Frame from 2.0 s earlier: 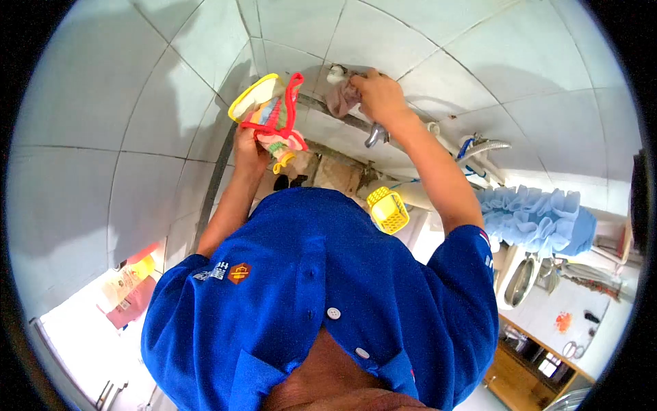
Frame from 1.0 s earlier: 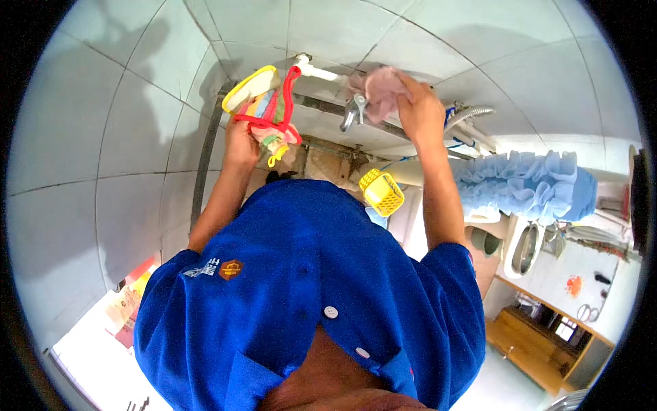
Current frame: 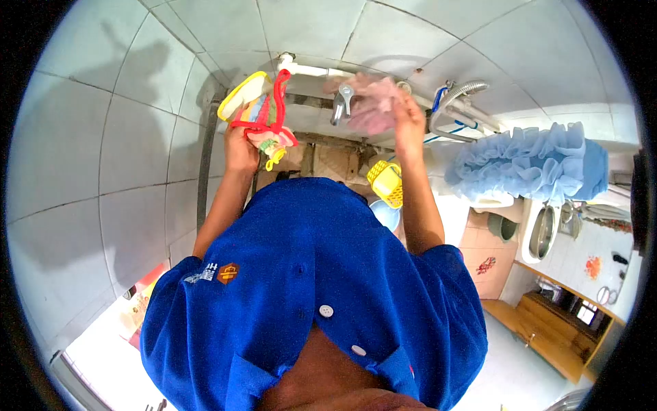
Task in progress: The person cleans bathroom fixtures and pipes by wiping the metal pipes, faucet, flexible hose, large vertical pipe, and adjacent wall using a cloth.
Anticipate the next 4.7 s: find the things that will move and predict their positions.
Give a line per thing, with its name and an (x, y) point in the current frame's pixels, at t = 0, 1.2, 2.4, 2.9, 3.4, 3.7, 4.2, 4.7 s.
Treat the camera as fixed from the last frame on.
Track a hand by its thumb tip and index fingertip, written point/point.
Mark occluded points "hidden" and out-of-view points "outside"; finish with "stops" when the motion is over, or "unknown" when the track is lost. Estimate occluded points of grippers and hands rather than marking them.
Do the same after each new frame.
pink cleaning cloth: (373, 104) (348, 80) (306, 75) (303, 74) (309, 77) (345, 76) (390, 128) (362, 73)
left hand: (246, 115)/(251, 101) (259, 113)/(265, 100) (247, 117)/(249, 103) (247, 118)/(250, 101) (242, 119)/(244, 102) (245, 117)/(247, 101) (257, 114)/(259, 98) (250, 119)/(253, 104)
right hand: (396, 98)/(390, 90) (354, 99)/(346, 79) (321, 81)/(313, 73) (316, 80)/(311, 79) (322, 83)/(324, 82) (359, 81)/(367, 81) (431, 118)/(425, 104) (356, 95)/(352, 78)

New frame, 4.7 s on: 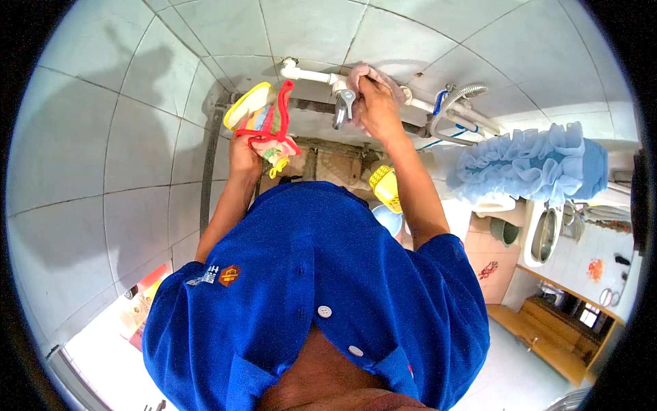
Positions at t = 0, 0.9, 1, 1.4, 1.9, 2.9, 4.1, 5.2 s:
pink cleaning cloth: (363, 78) (360, 96) (359, 92) (360, 111) (359, 99) (341, 126) (354, 113) (348, 125)
bunch of colorful bath mitts with red and yellow trim: (263, 123) (277, 123) (273, 123) (268, 126) (253, 129) (263, 124) (268, 132) (266, 130)
left hand: (254, 123)/(257, 108) (269, 124)/(272, 109) (267, 124)/(268, 108) (262, 131)/(260, 113) (246, 137)/(244, 120) (256, 131)/(256, 115) stops
right hand: (358, 99)/(354, 83) (365, 85)/(364, 74) (359, 87)/(358, 74) (327, 85)/(321, 78) (357, 87)/(347, 77) (363, 118)/(355, 98) (371, 95)/(372, 94) (360, 85)/(355, 82)

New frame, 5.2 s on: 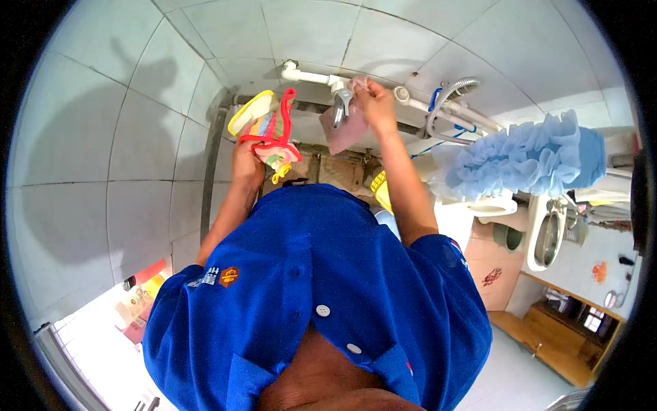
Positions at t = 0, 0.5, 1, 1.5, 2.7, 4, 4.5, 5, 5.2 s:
pink cleaning cloth: (346, 125) (362, 117) (356, 100) (359, 110) (364, 118) (379, 146) (390, 118) (394, 122) (402, 122)
bunch of colorful bath mitts with red and yellow trim: (267, 129) (261, 129) (257, 127) (260, 127) (275, 97) (338, 86) stops
left hand: (258, 133)/(259, 118) (252, 131)/(252, 116) (248, 131)/(251, 118) (249, 133)/(252, 118) (255, 95)/(257, 84) (337, 163)/(339, 157) (380, 163)/(390, 144) (391, 122)/(387, 122) (392, 112)/(390, 118)
right hand: (357, 86)/(353, 83) (347, 82)/(345, 80) (347, 80)/(342, 74) (298, 79)/(299, 77) (366, 106)/(363, 98) (402, 135)/(405, 129) (404, 110)/(414, 100) (395, 127)/(398, 112) (405, 129)/(412, 110)

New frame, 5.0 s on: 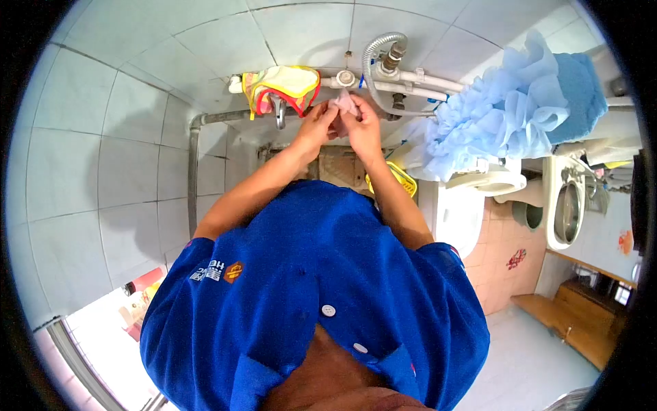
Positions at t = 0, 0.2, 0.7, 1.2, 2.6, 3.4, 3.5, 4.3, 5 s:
pink cleaning cloth: (342, 109) (347, 106) (355, 94) (357, 103) (381, 97) (380, 127) (388, 144) (369, 122) (400, 118)
left hand: (336, 109)/(337, 109) (334, 99)/(335, 106) (356, 94)/(357, 78) (356, 92)/(354, 80) (381, 114)/(395, 106) (380, 133)/(381, 118) (384, 143)/(386, 128) (332, 152)/(335, 139) (320, 161)/(324, 150)
right hand: (343, 113)/(345, 97) (349, 113)/(356, 91) (360, 138)/(358, 125) (367, 139)/(362, 132) (388, 157)/(385, 150) (399, 157)/(397, 147) (401, 152)/(399, 140) (373, 134)/(373, 111) (398, 117)/(407, 113)

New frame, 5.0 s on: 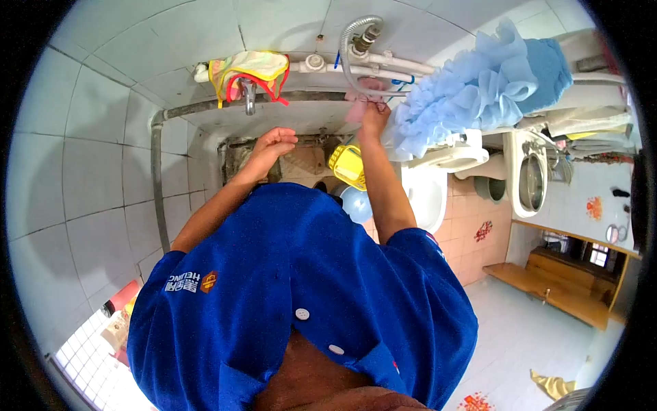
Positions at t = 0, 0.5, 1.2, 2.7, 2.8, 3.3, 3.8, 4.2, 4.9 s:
pink cleaning cloth: (365, 101) (325, 121) (351, 135) (350, 86) (332, 107) (336, 109) (365, 106) (359, 108) (347, 132)
light blue ruffled bath scrubber: (479, 90) (479, 90) (479, 90) (479, 90) (479, 90) (479, 90) (479, 90) (479, 90) (460, 89)
flexible metal shower hose: (347, 70) (347, 70) (347, 70) (347, 70) (347, 70) (339, 65) (338, 64) (333, 65) (333, 65)
left hand: (291, 146)/(294, 135) (304, 145)/(304, 132) (353, 135)/(356, 122) (341, 72)/(350, 55) (345, 74)/(357, 54) (345, 62)/(348, 51) (345, 60)/(336, 39) (358, 106)/(354, 103) (339, 121)/(343, 118)
right hand: (364, 100)/(372, 96) (337, 120)/(341, 110) (365, 154)/(365, 141) (350, 110)/(350, 89) (351, 117)/(349, 99) (351, 121)/(345, 107) (373, 115)/(375, 98) (360, 129)/(364, 107) (408, 137)/(418, 126)

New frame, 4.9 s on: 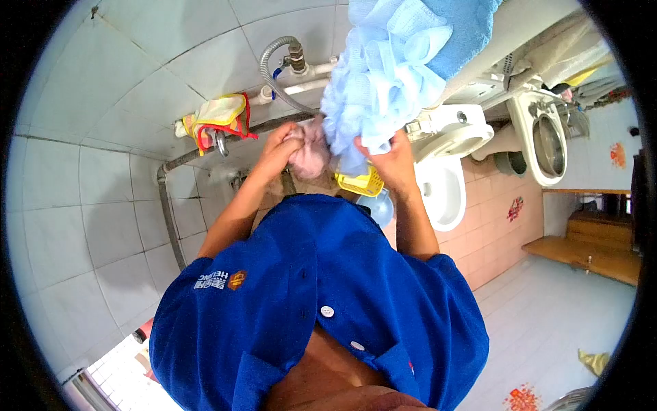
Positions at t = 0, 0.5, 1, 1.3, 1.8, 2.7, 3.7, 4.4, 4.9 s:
pink cleaning cloth: (309, 150) (332, 134) (354, 119) (380, 85) (387, 96) (364, 125) (385, 109) (402, 83) (463, 61)
light blue ruffled bath scrubber: (395, 70) (258, 80) (379, 120) (372, 30) stops
flexible metal shower hose: (279, 91) (279, 91) (279, 91) (397, 52) (400, 47) (374, 86) (373, 48) (420, 7) outside
left hand: (298, 142)/(302, 138) (312, 169)/(319, 162) (327, 100)/(333, 89) (365, 57)/(373, 42) (382, 83)/(387, 61) (334, 146)/(334, 137) (333, 161)/(333, 145) (383, 122)/(391, 100) (391, 114)/(395, 84)
right hand: (354, 141)/(366, 125) (211, 227)/(182, 177) (298, 358)/(223, 325) (344, 205)/(319, 176) (394, 105)/(385, 94) (360, 114)/(364, 105) (385, 106)/(412, 81) (400, 74)/(434, 47) (466, 24)/(509, 15)

